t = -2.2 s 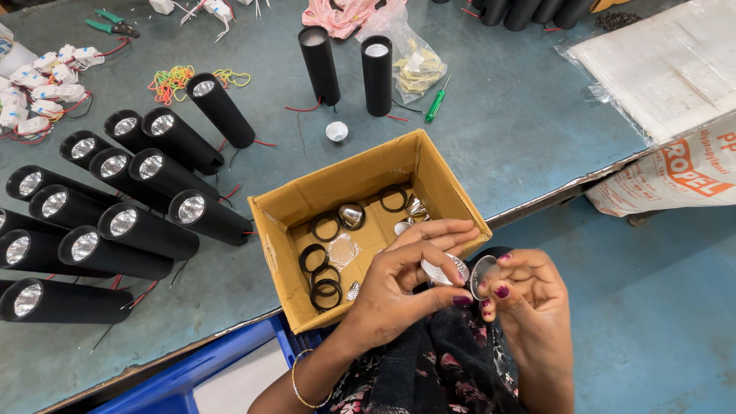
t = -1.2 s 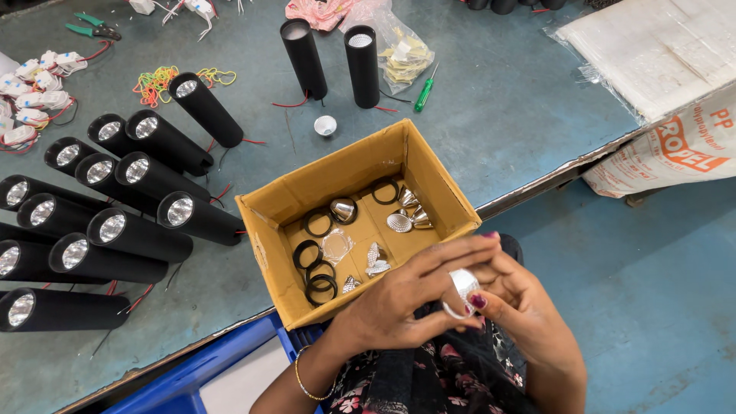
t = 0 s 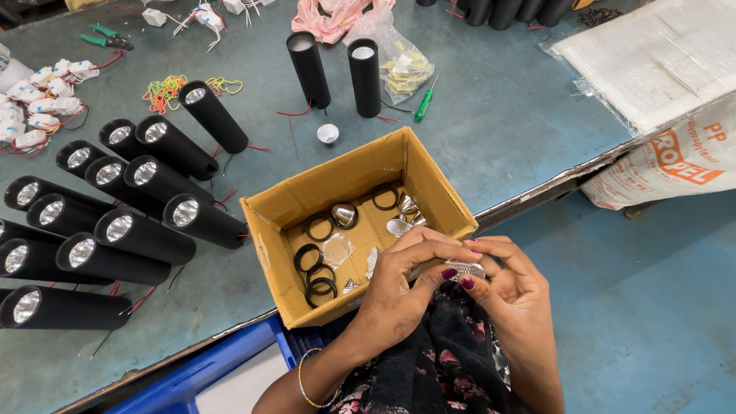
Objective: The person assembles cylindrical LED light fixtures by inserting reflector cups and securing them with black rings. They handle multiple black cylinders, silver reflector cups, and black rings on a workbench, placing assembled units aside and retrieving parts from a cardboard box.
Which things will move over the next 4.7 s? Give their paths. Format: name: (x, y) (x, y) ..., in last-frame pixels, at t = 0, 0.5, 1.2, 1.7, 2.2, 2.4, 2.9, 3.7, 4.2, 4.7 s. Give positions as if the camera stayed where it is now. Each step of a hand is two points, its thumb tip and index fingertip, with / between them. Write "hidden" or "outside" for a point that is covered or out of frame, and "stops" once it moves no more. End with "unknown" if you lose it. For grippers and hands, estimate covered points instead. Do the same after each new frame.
silver reflector cup: (463, 270) (482, 258) (469, 272) (466, 275) (471, 263) (460, 265) (456, 255) (466, 261) (464, 260) (463, 267)
clear round lens: (463, 271) (482, 261) (469, 273) (468, 279) (469, 269) (460, 266) (456, 255) (466, 261) (464, 260) (463, 267)
left hand: (449, 272)/(473, 258) (468, 276)/(477, 239) (456, 265)/(483, 249) (464, 286)/(467, 270) (465, 269)/(470, 244) (460, 265)/(474, 242) (450, 252)/(459, 231) (462, 261)/(472, 242) (462, 261)/(470, 246) (452, 264)/(465, 249)
right hand: (466, 280)/(469, 244) (490, 271)/(483, 235) (472, 278)/(472, 245) (473, 291)/(468, 259) (479, 284)/(482, 250) (476, 279)/(472, 245) (460, 266)/(463, 235) (466, 270)/(458, 236) (463, 265)/(452, 240) (464, 274)/(453, 240)

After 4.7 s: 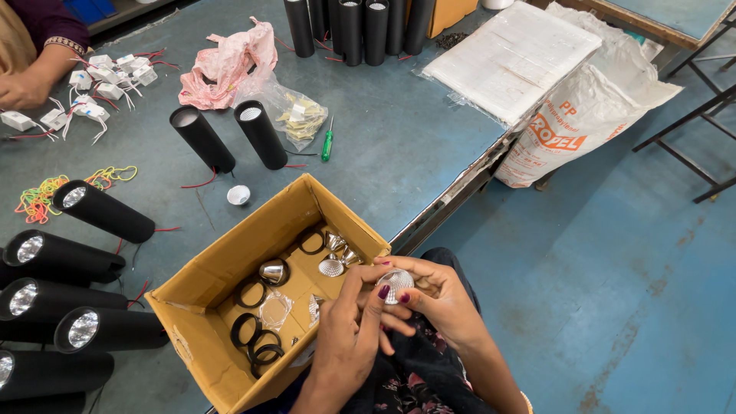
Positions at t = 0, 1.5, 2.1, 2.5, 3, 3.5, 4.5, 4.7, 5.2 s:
open cardboard box: (269, 291) (269, 291) (269, 291) (272, 264) (285, 270) (302, 273) (306, 261) (303, 259) (343, 204)
silver reflector cup: (396, 285) (389, 284) (388, 295) (257, 289) (303, 279) (312, 286) (343, 291) (334, 306) (294, 376)
clear round lens: (396, 285) (395, 284) (400, 294) (274, 287) hidden hidden hidden hidden hidden
clear lens with plastic film: (275, 309) (275, 309) (275, 309) hidden hidden hidden hidden hidden outside
left hand: (382, 286)/(392, 268) (388, 287)/(398, 268) (389, 307)/(398, 272) (270, 309)/(277, 269) (295, 287)/(306, 279) (298, 326)/(303, 280) (348, 310)/(341, 309) (332, 276)/(329, 276) (320, 354)/(331, 345)
right hand: (399, 291)/(382, 262) (404, 295)/(386, 270) (409, 298)/(391, 275) (358, 314)/(345, 278) (367, 312)/(358, 293) (376, 322)/(370, 305) (375, 304)/(376, 295) (378, 301)/(380, 291) (404, 235)/(405, 226)

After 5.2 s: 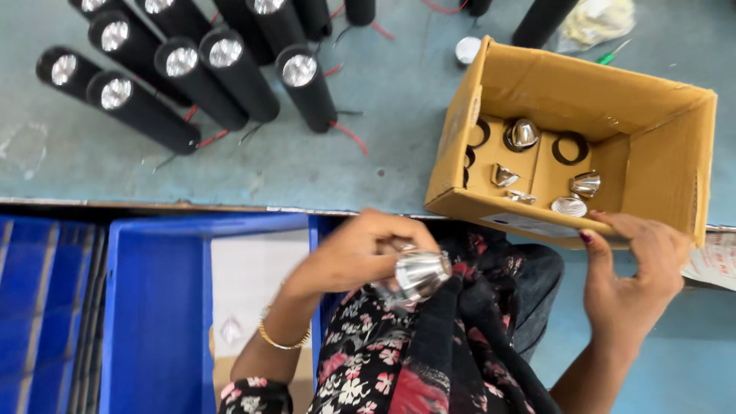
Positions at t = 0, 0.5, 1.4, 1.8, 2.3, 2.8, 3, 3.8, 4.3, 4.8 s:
open cardboard box: (572, 147) (616, 134) stops
silver reflector cup: (422, 274) (466, 235) (431, 169) stops
clear lens with plastic film: (393, 293) (450, 252) (439, 114) (439, 114) (439, 114) (439, 114) (502, 77) (599, 235) hidden hidden
silver reflector cup: (468, 51) (468, 51) (468, 51) (468, 51) (485, 32) (480, 39) (475, 15) (510, 93) (533, 145) (533, 145)
left hand: (425, 259)/(438, 261) (460, 224)/(450, 231) (435, 101)/(430, 69) (452, 53)/(453, 34) (493, 48)/outside (486, 37)/(487, 21) (485, 26)/(481, 14) (617, 173)/(669, 139) (474, 396)/(529, 405) (443, 400)/(495, 406)
right hand: (585, 231)/(599, 225) (494, 241)/(505, 215) (481, 257)/(480, 234) (491, 265)/(491, 246) (488, 250)/(486, 235) (472, 252)/(466, 247) (476, 249)/(469, 244) (474, 239)/(468, 236) (471, 240)/(478, 237) (455, 251)/(475, 245)

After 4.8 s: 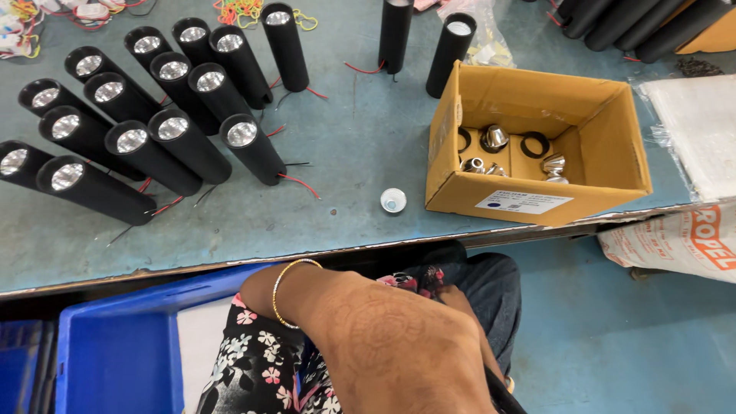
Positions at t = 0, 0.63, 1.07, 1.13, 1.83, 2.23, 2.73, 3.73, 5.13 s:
clear lens with plastic film: hidden hidden hidden hidden (423, 272) (450, 281) (461, 277) (447, 275) (454, 303)
left hand: (440, 412)/(490, 406) outside unknown
right hand: (433, 279)/(450, 269) (440, 285)/(454, 278) (440, 266)/(452, 260) (442, 266)/(453, 260) (453, 296)/(455, 282) (456, 286)/(444, 288) (467, 286)/(458, 287) (452, 295)/(451, 287) (458, 303)/(457, 285)

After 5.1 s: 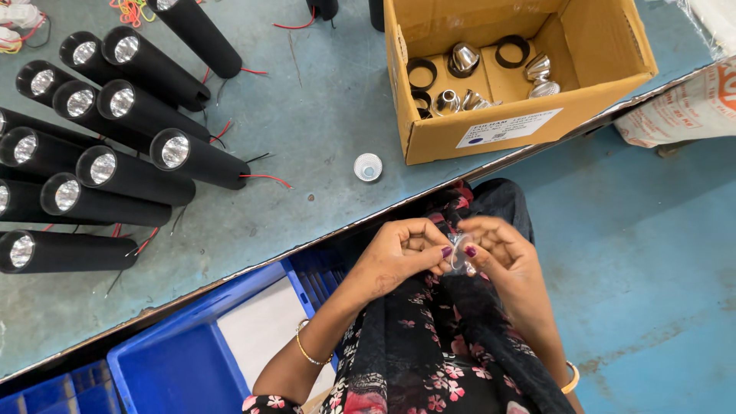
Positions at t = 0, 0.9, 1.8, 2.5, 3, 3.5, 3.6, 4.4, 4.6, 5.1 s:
silver reflector cup: (368, 167) (368, 167) (368, 167) (365, 161) (440, 218) (444, 227) (445, 228) (450, 227) stops
clear lens with plastic film: (460, 254) (454, 228) (467, 223) (471, 209) (448, 215) (449, 228) (449, 228) (453, 226) stops
left hand: (444, 248)/(446, 250) (452, 237)/(452, 236) (366, 193)/(362, 183) (379, 168)/(368, 168) (446, 250)/(433, 204) (439, 252)/(445, 210) (438, 254)/(446, 215) (439, 253)/(442, 229) (440, 254)/(443, 231) (448, 244)/(454, 205)
right hand: (468, 248)/(464, 229) (472, 248)/(464, 234) (489, 230)/(484, 234) (491, 216)/(488, 211) (464, 229)/(466, 224) (473, 240)/(471, 239) (473, 241)/(472, 240) (472, 235)/(470, 206) (467, 236)/(460, 207) (461, 233)/(456, 208)

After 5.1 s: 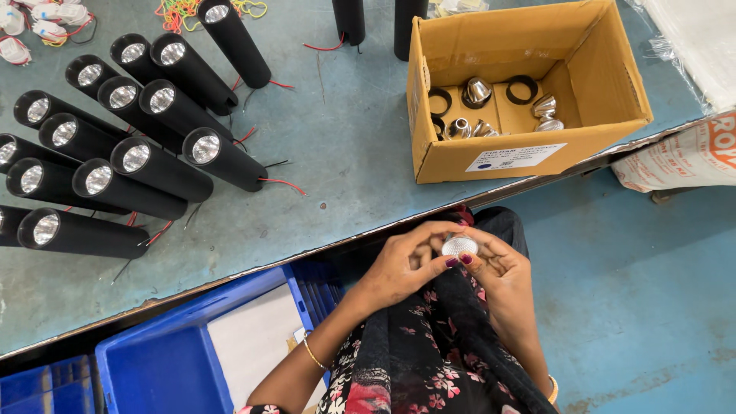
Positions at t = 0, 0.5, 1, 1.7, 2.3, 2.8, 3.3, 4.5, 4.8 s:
silver reflector cup: (459, 248) (446, 254) (453, 254) (449, 248) (450, 249) (452, 234) (444, 254) (461, 249) (458, 240)
clear lens with plastic film: (459, 247) (446, 254) (453, 254) (449, 248) (450, 249) (452, 234) (444, 254) (461, 249) (458, 240)
left hand: (450, 264)/(458, 227) (444, 255)/(455, 239) (446, 254)/(456, 243) (448, 243)/(465, 230) (442, 238)/(461, 241) (448, 237)/(461, 223) (440, 245)/(460, 238) (454, 251)/(470, 230) (452, 249)/(468, 222)
right hand: (463, 255)/(459, 231) (454, 261)/(447, 236) (451, 262)/(441, 241) (453, 254)/(442, 238) (450, 254)/(448, 229) (454, 242)/(447, 221) (447, 254)/(434, 237) (464, 250)/(449, 240) (466, 242)/(448, 226)

